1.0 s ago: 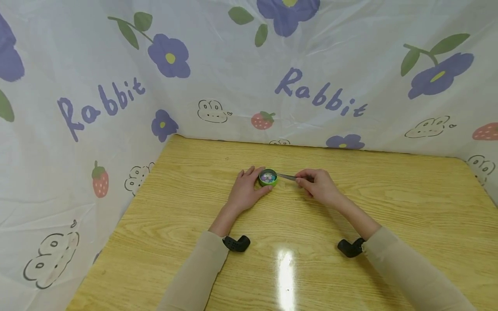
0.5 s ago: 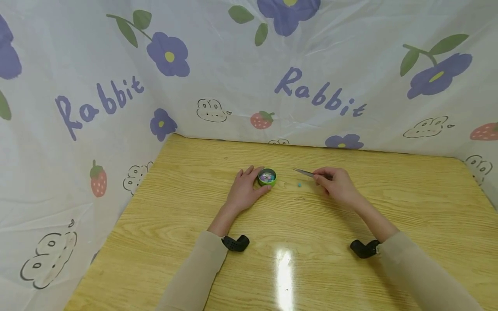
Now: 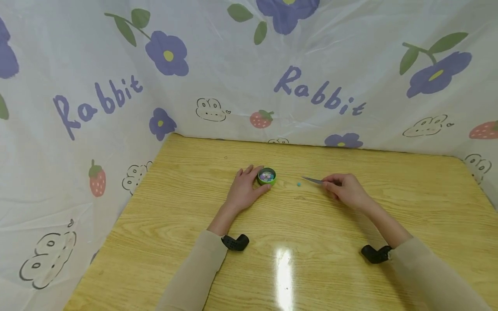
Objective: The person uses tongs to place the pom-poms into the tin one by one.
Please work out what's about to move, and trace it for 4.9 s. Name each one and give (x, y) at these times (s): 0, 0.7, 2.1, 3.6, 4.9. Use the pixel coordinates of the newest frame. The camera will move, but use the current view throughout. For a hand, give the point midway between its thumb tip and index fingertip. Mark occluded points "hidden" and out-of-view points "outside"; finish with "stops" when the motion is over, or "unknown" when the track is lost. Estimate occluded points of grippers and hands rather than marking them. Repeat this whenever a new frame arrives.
metal tweezers: (319, 181) (317, 187) (318, 187) (299, 175) (287, 177)
small blue pom-pom: (299, 184) (299, 184) (300, 182) (281, 170) (272, 172)
right hand: (314, 183) (314, 188) (313, 189) (294, 176) (282, 178)

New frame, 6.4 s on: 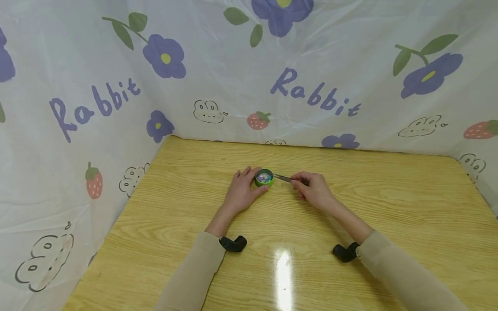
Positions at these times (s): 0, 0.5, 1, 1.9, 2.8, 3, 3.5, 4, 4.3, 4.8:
metal tweezers: (289, 179) (301, 178) (320, 179) (333, 184) stops
left hand: (257, 177) (257, 177) (258, 177) (258, 176) (258, 176) (258, 177) (258, 176) (258, 176) (258, 173) (267, 163)
right hand: (283, 180) (295, 180) (314, 180) (327, 186) (328, 188) (327, 187) (330, 182) (332, 176) (328, 174) (316, 173)

